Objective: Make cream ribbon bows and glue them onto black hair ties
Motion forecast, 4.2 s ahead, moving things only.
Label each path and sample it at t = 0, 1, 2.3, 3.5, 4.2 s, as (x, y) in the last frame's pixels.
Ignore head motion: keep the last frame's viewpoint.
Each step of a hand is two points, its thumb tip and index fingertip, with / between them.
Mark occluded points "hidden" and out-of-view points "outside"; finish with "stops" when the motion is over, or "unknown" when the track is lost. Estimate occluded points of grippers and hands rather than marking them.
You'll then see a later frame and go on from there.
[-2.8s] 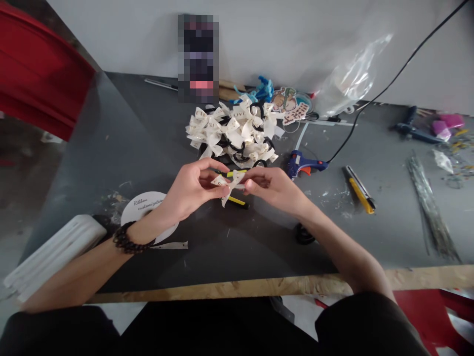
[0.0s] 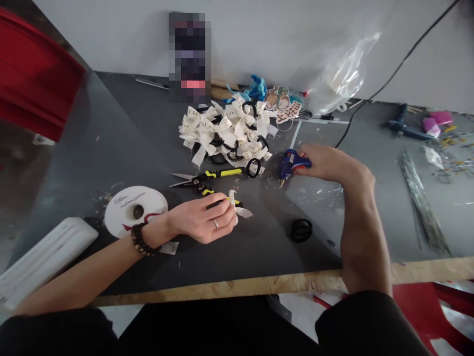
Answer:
blue hot glue gun: (293, 161) (266, 156) (258, 162) stops
left hand: (229, 222)/(236, 230) (227, 207)/(224, 212) (225, 201)/(216, 213) stops
right hand: (296, 170)/(300, 161) (272, 170)/(278, 152) (271, 173)/(268, 160) (267, 172)/(272, 158) (267, 172)/(265, 159)

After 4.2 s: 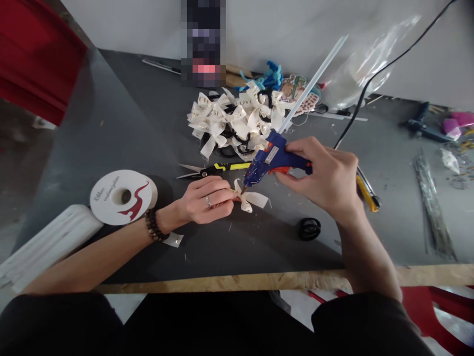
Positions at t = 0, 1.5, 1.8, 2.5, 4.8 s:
cream ribbon bow: (243, 198) (246, 205) (246, 205) (245, 208) (249, 222)
blue hot glue gun: (274, 155) (299, 160) hidden hidden (301, 159)
black hair tie: (310, 227) (310, 227) (310, 227) (310, 227) (283, 210)
black hair tie: (309, 231) (309, 231) (309, 231) (309, 231) (284, 215)
black hair tie with cream bow: hidden (265, 162) (265, 162) (270, 163) (255, 138)
left hand: (236, 197)/(226, 206) (237, 213)/(230, 218) (238, 213)/(231, 217) (238, 214)/(231, 218) (242, 223)/(241, 221)
right hand: (282, 167)/(282, 152) (297, 173)/(305, 160) unknown

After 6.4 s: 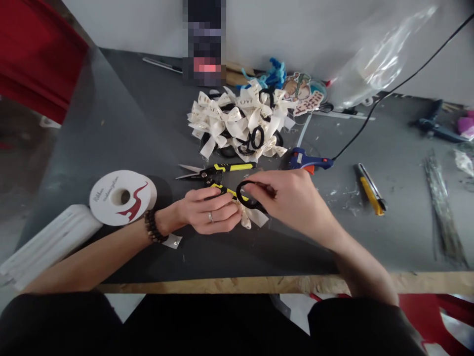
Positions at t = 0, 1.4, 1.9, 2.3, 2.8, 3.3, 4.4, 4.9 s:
cream ribbon bow: (249, 214) (248, 213) (246, 212) (247, 212) (248, 203) (248, 203) (250, 203) hidden
black hair tie: (247, 194) (242, 198) (241, 196) (241, 195) (236, 188) (242, 188) (245, 187) hidden
left hand: (235, 210)/(239, 217) (236, 202)/(238, 205) (237, 199)/(238, 201) (232, 197)/(239, 204) (231, 192)/(238, 196) (224, 203)/(229, 209) (235, 195)/(242, 196) unknown
right hand: (252, 185)/(246, 191) (248, 186)/(244, 193) (241, 182)/(242, 192) (256, 166)/(248, 181) (242, 180)/(243, 188) (241, 184)/(239, 176) (242, 180)/(240, 178) (279, 145)/(255, 146)

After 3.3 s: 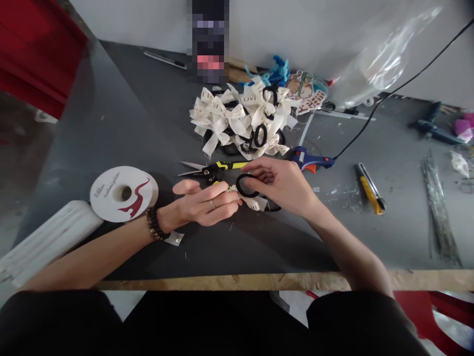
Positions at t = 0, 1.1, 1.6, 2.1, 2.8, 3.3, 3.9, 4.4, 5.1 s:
white ribbon spool: (124, 194) (124, 194) (124, 194) (124, 194) (124, 194) (124, 194) (175, 212) (164, 201) (148, 202)
printed cream ribbon strip: (174, 238) (174, 238) (174, 238) (174, 238) (174, 238) (174, 238) (203, 225) (232, 212) (246, 215)
left hand: (226, 200)/(232, 206) (238, 192)/(245, 194) unknown
right hand: (244, 181)/(242, 174) (245, 177)/(243, 176) (284, 142)/(259, 143) (306, 135)/(269, 137) (260, 164)/(253, 172) (240, 193)/(237, 173) (213, 226)/(213, 219) (266, 207)/(260, 214) (302, 211)/(301, 213)

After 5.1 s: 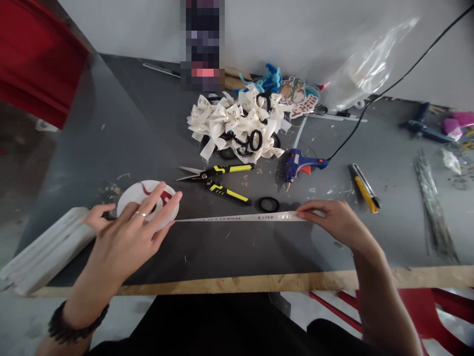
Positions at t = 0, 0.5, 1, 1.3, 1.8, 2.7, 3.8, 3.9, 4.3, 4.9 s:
yellow and black scissors: (209, 177) (209, 177) (209, 177) (209, 177) (246, 186) (212, 261) (207, 265) (210, 258) (206, 253) (205, 251)
printed cream ribbon strip: (244, 218) (252, 214) (249, 214) (253, 216) (247, 215) (257, 210) (253, 205) (255, 209) (256, 215) (257, 216)
left hand: (168, 228)/(181, 201) (183, 221)/(189, 220) (200, 220)/(193, 227) (200, 220)/(192, 225) (199, 219)/(189, 227) (202, 214)/(189, 222) (199, 209)/(186, 223) (198, 211)/(185, 225) (195, 215)/(182, 228) (196, 216)/(185, 229)
right hand: (299, 212)/(298, 214) (306, 204)/(306, 201) (278, 211)/(274, 196) (219, 200)/(222, 163) (242, 201)/(243, 184) (212, 308)/(208, 273) (213, 308)/(207, 277) (214, 297)/(207, 269) (205, 286)/(198, 254) (204, 283)/(197, 256)

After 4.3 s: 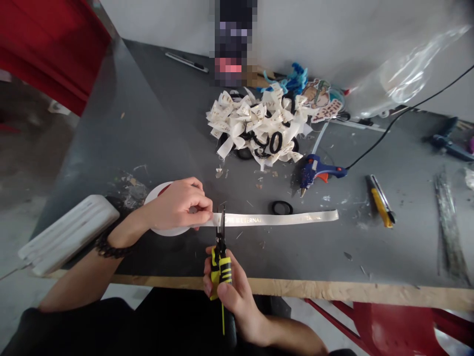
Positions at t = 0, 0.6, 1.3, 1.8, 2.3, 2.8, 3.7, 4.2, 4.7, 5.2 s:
yellow and black scissors: (221, 252) (220, 250) (218, 249) (219, 250) (219, 248) (216, 254) (211, 260) (214, 259) (215, 249) (216, 247)
printed cream ribbon strip: (276, 220) (276, 220) (275, 218) (276, 218) (276, 218) (274, 215) (264, 223) (261, 225) (256, 222) (258, 221)
left hand: (210, 212)/(196, 224) (211, 213)/(198, 225) (210, 213)/(201, 225) (209, 213)/(200, 224) (209, 214)/(199, 224) (213, 224)/(228, 189) (208, 229)/(226, 176) (210, 232)/(205, 229) (210, 222)/(200, 228) (210, 216)/(200, 224)
right hand: (220, 285)/(210, 251) (219, 282)/(209, 253) (217, 284)/(209, 254) (216, 283)/(208, 254) (217, 281)/(209, 254) (216, 289)/(205, 260) (215, 307)/(198, 265) (211, 321)/(199, 273) (199, 288)/(194, 267) (199, 278)/(200, 261)

